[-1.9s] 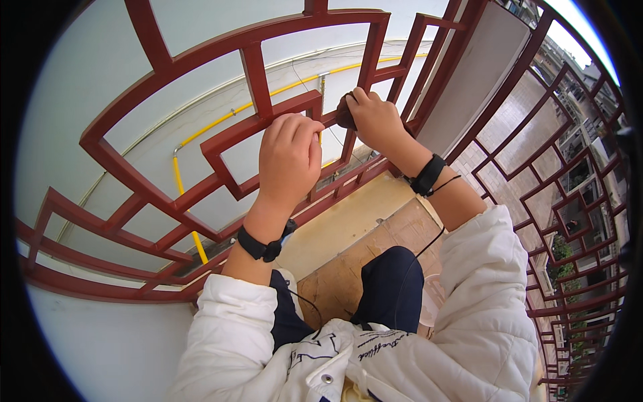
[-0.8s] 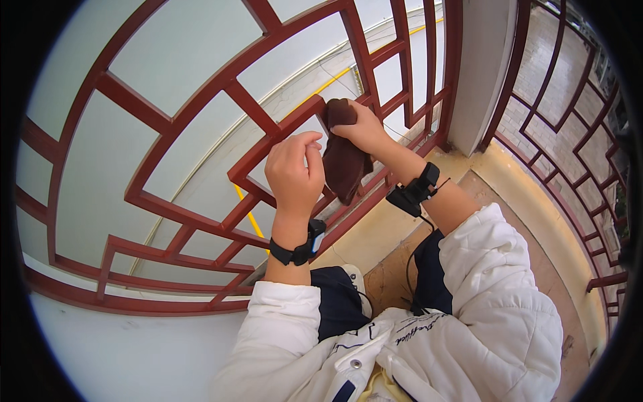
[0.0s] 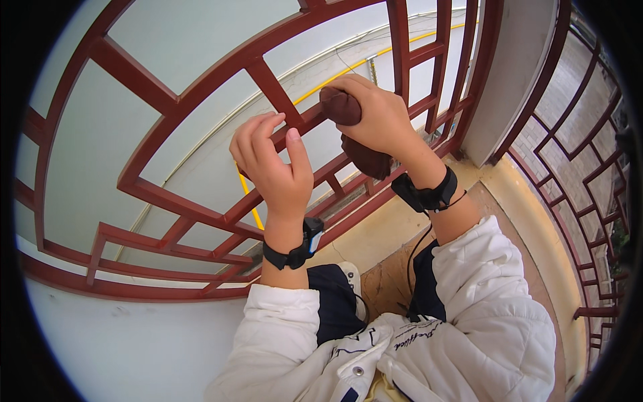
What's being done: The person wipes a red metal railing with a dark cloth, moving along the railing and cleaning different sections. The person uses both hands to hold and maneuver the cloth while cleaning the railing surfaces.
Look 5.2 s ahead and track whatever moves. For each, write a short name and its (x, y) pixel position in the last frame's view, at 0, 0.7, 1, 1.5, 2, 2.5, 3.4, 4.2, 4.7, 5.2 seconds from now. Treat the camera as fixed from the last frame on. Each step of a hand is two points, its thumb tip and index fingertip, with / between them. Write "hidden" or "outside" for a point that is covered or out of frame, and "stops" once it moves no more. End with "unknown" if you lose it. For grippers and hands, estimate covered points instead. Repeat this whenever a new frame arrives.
dark brown cloth: (354, 129) (358, 135) (363, 151) (292, 200) (284, 199) (306, 189) (361, 155) (385, 170) (350, 168) (366, 141)
left hand: (293, 133)/(283, 117) (296, 141)/(295, 125) (233, 171)/(235, 159) (244, 196)/(236, 175) (239, 187)/(235, 167) (261, 186)/(229, 165) (331, 186)/(323, 165) (365, 173)/(351, 157) (346, 167)/(331, 159) (360, 137)/(352, 132)
right hand: (341, 120)/(334, 89) (346, 110)/(350, 84) (350, 151)/(361, 120) (272, 190)/(267, 164) (269, 179)/(263, 163) (319, 187)/(310, 178) (361, 161)/(345, 143) (387, 151)/(399, 140) (352, 151)/(366, 131) (359, 138)/(371, 118)

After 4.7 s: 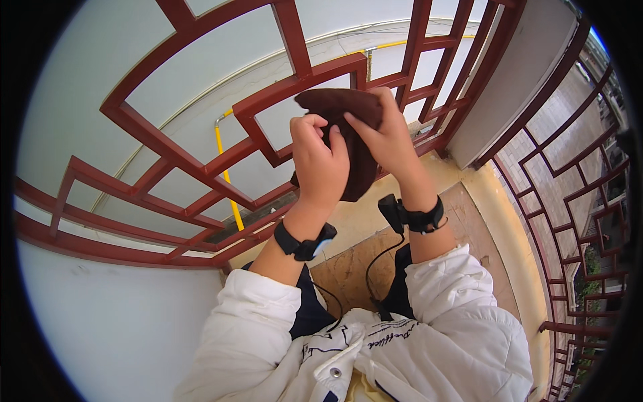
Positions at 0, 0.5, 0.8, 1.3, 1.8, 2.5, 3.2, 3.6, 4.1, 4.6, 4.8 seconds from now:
dark brown cloth: (347, 136) (364, 114) (368, 85) (350, 149) (271, 120) (321, 130) (323, 128) (406, 129) (363, 131) (345, 142) (343, 146)
left hand: (341, 134)/(328, 124) (359, 110)/(350, 104) (358, 86)/(349, 75) (314, 118)/(311, 102) (229, 149)/(217, 122) (244, 169)/(249, 159) (285, 158)/(289, 146) (329, 143)/(328, 128) (334, 149)/(334, 128) (314, 139)/(326, 124) (309, 144)/(324, 127)
right hand: (351, 118)/(369, 101) (359, 109)/(374, 92) (360, 86)/(378, 67) (378, 118)/(351, 114) (262, 124)/(270, 101) (336, 153)/(330, 135) (334, 151)/(335, 132) (407, 130)/(412, 111) (352, 132)/(360, 108) (343, 136)/(352, 118) (339, 141)/(343, 127)

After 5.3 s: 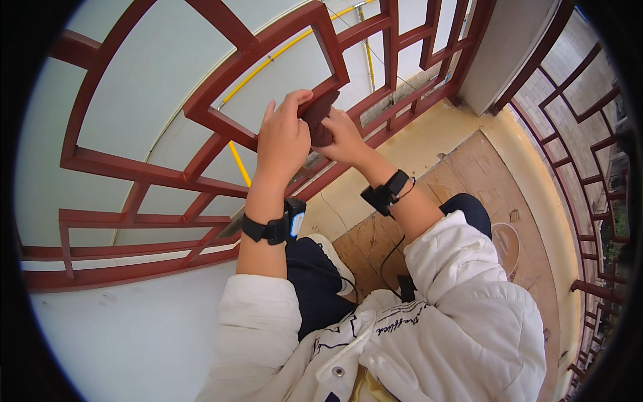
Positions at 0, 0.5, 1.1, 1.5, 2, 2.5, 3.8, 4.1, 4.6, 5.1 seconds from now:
dark brown cloth: (320, 119) (359, 108) (373, 95) (384, 54) (387, 101) (352, 67) (396, 76) (371, 103) (319, 141) (309, 151)
left hand: (295, 120)/(306, 96) (327, 117)/(343, 102) (349, 126)/(360, 115) (366, 98)/(373, 85) (341, 91)/(346, 66) (334, 90)/(319, 55) (330, 101)/(315, 65) (284, 119)/(280, 95) (268, 164)/(276, 153) (259, 175)/(265, 166)
right hand: (312, 147)/(309, 125) (346, 141)/(338, 129) (376, 117)/(369, 104) (397, 66)/(389, 61) (383, 98)/(379, 83) (334, 83)/(338, 65) (378, 83)/(372, 72) (362, 117)/(362, 101) (311, 135)/(319, 111) (297, 176)/(288, 154)

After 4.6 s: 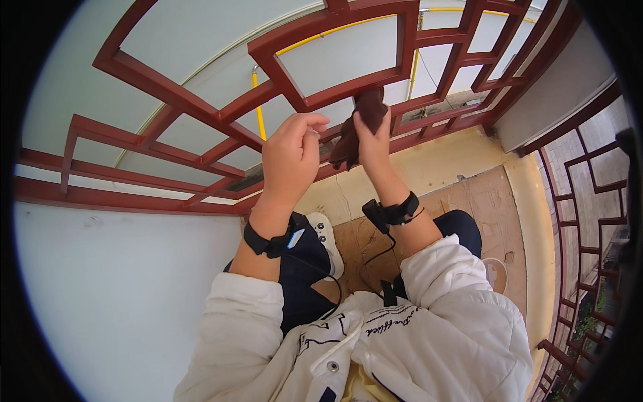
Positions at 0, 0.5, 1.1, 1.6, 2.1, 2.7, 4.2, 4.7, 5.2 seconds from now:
dark brown cloth: (360, 125) (344, 131) (349, 129) (369, 123) (354, 118) (266, 139) (340, 151) (316, 145) (469, 107)
left hand: (308, 129)/(320, 121) (292, 138)/(301, 132) (327, 137)/(320, 124) (354, 134)/(350, 114) (357, 140)/(355, 137) (217, 147)/(225, 141) (280, 120)/(289, 107) (259, 137)/(270, 128) (359, 114)/(371, 103)
right hand: (353, 116)/(368, 96) (324, 151)/(323, 127) (332, 146)/(331, 129) (358, 136)/(355, 126) (359, 142)/(360, 130) (267, 131)/(261, 112) (350, 128)/(327, 118) (338, 113)/(294, 107) (501, 89)/(474, 72)

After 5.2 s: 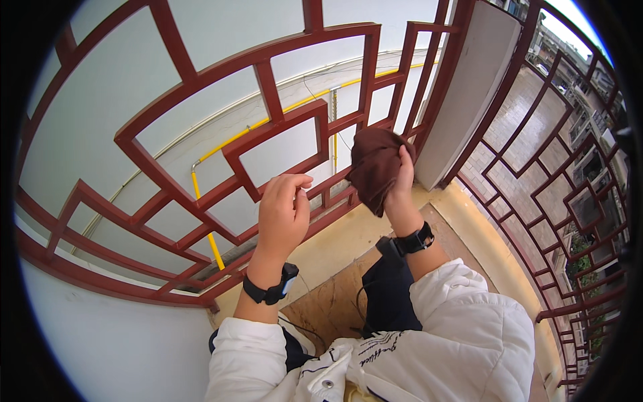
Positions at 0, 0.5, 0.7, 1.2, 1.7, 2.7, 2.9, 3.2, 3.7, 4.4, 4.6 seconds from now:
dark brown cloth: (378, 166) (363, 110) (354, 120) (381, 114) (381, 117) (385, 125) (373, 134) (378, 124) (387, 116) (374, 124) (383, 125)
left hand: (300, 191)/(306, 182) (352, 120)/(343, 101) (351, 103)/(340, 87) (373, 86)/(364, 85) (375, 95)/(363, 91) (344, 86)/(344, 91) (340, 86)/(339, 89) (358, 106)/(341, 90) (387, 127)/(374, 98) (375, 130)/(379, 121) (381, 137)/(381, 127)
right hand: (398, 143)/(376, 138) (367, 94)/(354, 95) (366, 88)/(348, 92) (375, 107)/(363, 105) (371, 119)/(362, 113) (367, 137)/(368, 118) (352, 137)/(353, 121) (369, 135)/(370, 117) (402, 96)/(380, 90) (366, 139)/(365, 128) (380, 135)/(376, 127)

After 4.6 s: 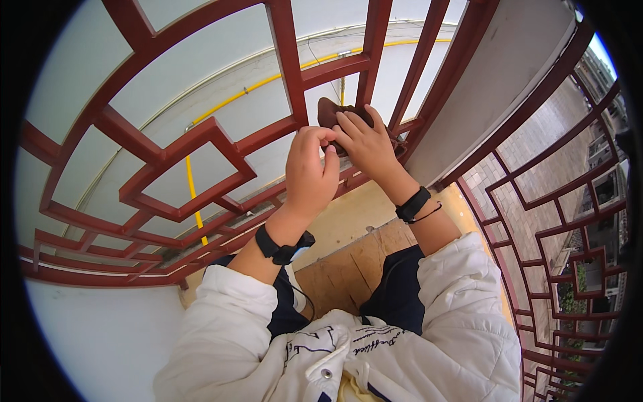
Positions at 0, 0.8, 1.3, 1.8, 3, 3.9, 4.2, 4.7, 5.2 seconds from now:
dark brown cloth: (349, 125) (368, 106) (383, 101) (363, 85) (314, 173) (338, 143) (351, 133) (355, 148) (366, 177)
left hand: (331, 150)/(331, 137) (365, 138)/(355, 117) (361, 134)/(355, 96) (347, 134)/(348, 106) (296, 166)/(292, 146) (341, 164)/(329, 155) (364, 145)/(353, 128) (365, 152)/(356, 145) (368, 185)/(355, 164)
right hand: (344, 137)/(337, 127) (354, 134)/(347, 118) (360, 120)/(355, 111) (348, 106)/(351, 89) (316, 157)/(315, 145) (345, 140)/(336, 138) (350, 141)/(361, 137) (358, 154)/(366, 149) (369, 169)/(369, 163)

